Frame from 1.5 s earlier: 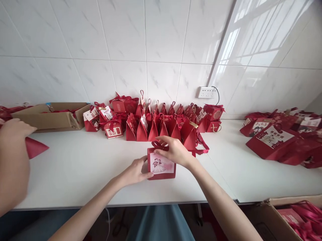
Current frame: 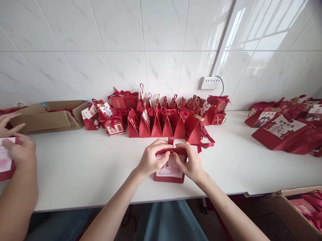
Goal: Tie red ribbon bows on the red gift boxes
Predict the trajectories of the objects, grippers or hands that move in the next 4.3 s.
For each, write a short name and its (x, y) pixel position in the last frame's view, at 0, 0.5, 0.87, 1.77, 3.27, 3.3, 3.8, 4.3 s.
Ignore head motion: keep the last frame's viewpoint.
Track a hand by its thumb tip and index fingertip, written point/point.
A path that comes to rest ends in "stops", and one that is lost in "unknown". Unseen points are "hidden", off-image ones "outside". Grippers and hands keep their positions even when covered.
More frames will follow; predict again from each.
red triangular gift box with pink wedding picture: (170, 165) (169, 166) (169, 166) (169, 167) (170, 167) (170, 166) (174, 164) (184, 186)
right hand: (175, 152)/(174, 149) (173, 151)/(176, 152) (173, 151)/(176, 152) (174, 151)/(176, 153) (175, 150)/(177, 150) (176, 151)/(178, 148) (186, 161)/(182, 155) (185, 172)/(177, 161)

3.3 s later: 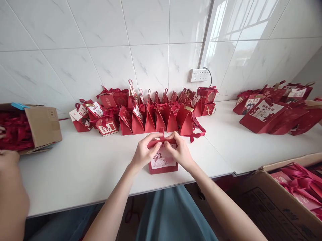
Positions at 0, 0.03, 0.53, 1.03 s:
red triangular gift box with pink wedding picture: (163, 157) (162, 157) (167, 155) (173, 172)
left hand: (160, 143)/(161, 136) (159, 144)/(158, 135) (155, 171)/(146, 150) (166, 203)/(139, 162)
right hand: (166, 142)/(168, 141) (167, 143)/(169, 139) (177, 151)/(174, 146) (175, 160)/(168, 152)

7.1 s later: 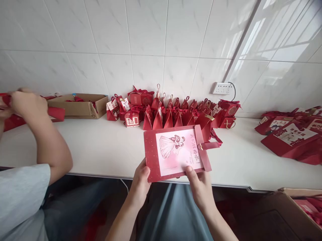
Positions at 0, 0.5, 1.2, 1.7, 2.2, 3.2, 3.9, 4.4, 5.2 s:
red triangular gift box with pink wedding picture: (176, 153) (182, 154) (183, 155) (177, 156) (176, 154) (197, 162) (204, 173) (205, 174) (196, 158)
left hand: (150, 166)/(160, 156) (163, 170)/(163, 149) (163, 163)/(163, 149) (163, 166)/(170, 155) (166, 160)/(179, 158) (197, 184)/(178, 153) (205, 196)/(186, 153) (199, 193)/(184, 156) (171, 156)/(181, 156)
right hand: (184, 164)/(180, 164) (198, 160)/(192, 158) (202, 160)/(193, 157) (196, 160)/(193, 163) (198, 173)/(194, 160) (204, 173)/(191, 164) (199, 171)/(185, 168) unknown

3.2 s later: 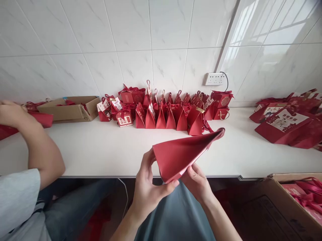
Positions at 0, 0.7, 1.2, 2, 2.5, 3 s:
red triangular gift box with pink wedding picture: (181, 156) (189, 166) (189, 169) (182, 153) (185, 157) (223, 163)
left hand: (178, 177)/(161, 148) (187, 188)/(166, 148) (181, 186)/(167, 151) (155, 152)/(168, 151) (181, 175)/(163, 144) (198, 168)/(199, 154)
right hand: (189, 166)/(178, 158) (185, 164)/(173, 162) unknown

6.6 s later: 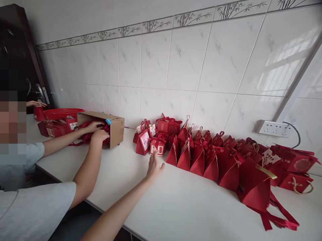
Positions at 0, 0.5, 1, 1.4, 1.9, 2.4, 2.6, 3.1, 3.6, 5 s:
red triangular gift box with pink wedding picture: (143, 142) (143, 142) (143, 142) (143, 142) (140, 151) (162, 149) (161, 146) (167, 145) stops
square red gift box with ribbon bow and cord handle: (157, 146) (157, 145) (169, 161) (183, 181) (186, 185) (185, 184) (185, 182) (184, 183) (200, 177) (206, 175)
left hand: (163, 163)/(161, 151) (163, 150)/(149, 144) unknown

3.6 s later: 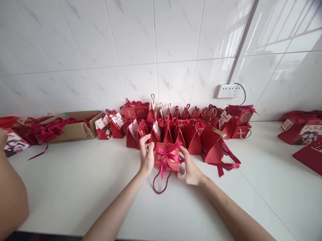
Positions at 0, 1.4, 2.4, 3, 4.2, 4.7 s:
square red gift box with ribbon bow and cord handle: (167, 157) (172, 154) (172, 155) (172, 155) (170, 172) (169, 172)
left hand: (150, 142)/(149, 137) (171, 156)/(160, 144) (174, 156)/(162, 145) (173, 156)/(163, 145) (169, 160)/(171, 162) (169, 158)/(170, 160)
right hand: (176, 172)/(176, 145) (169, 164)/(172, 180) (181, 178)/(184, 189) (213, 138)/(213, 146) (175, 159)/(175, 164) (174, 159)/(174, 159)

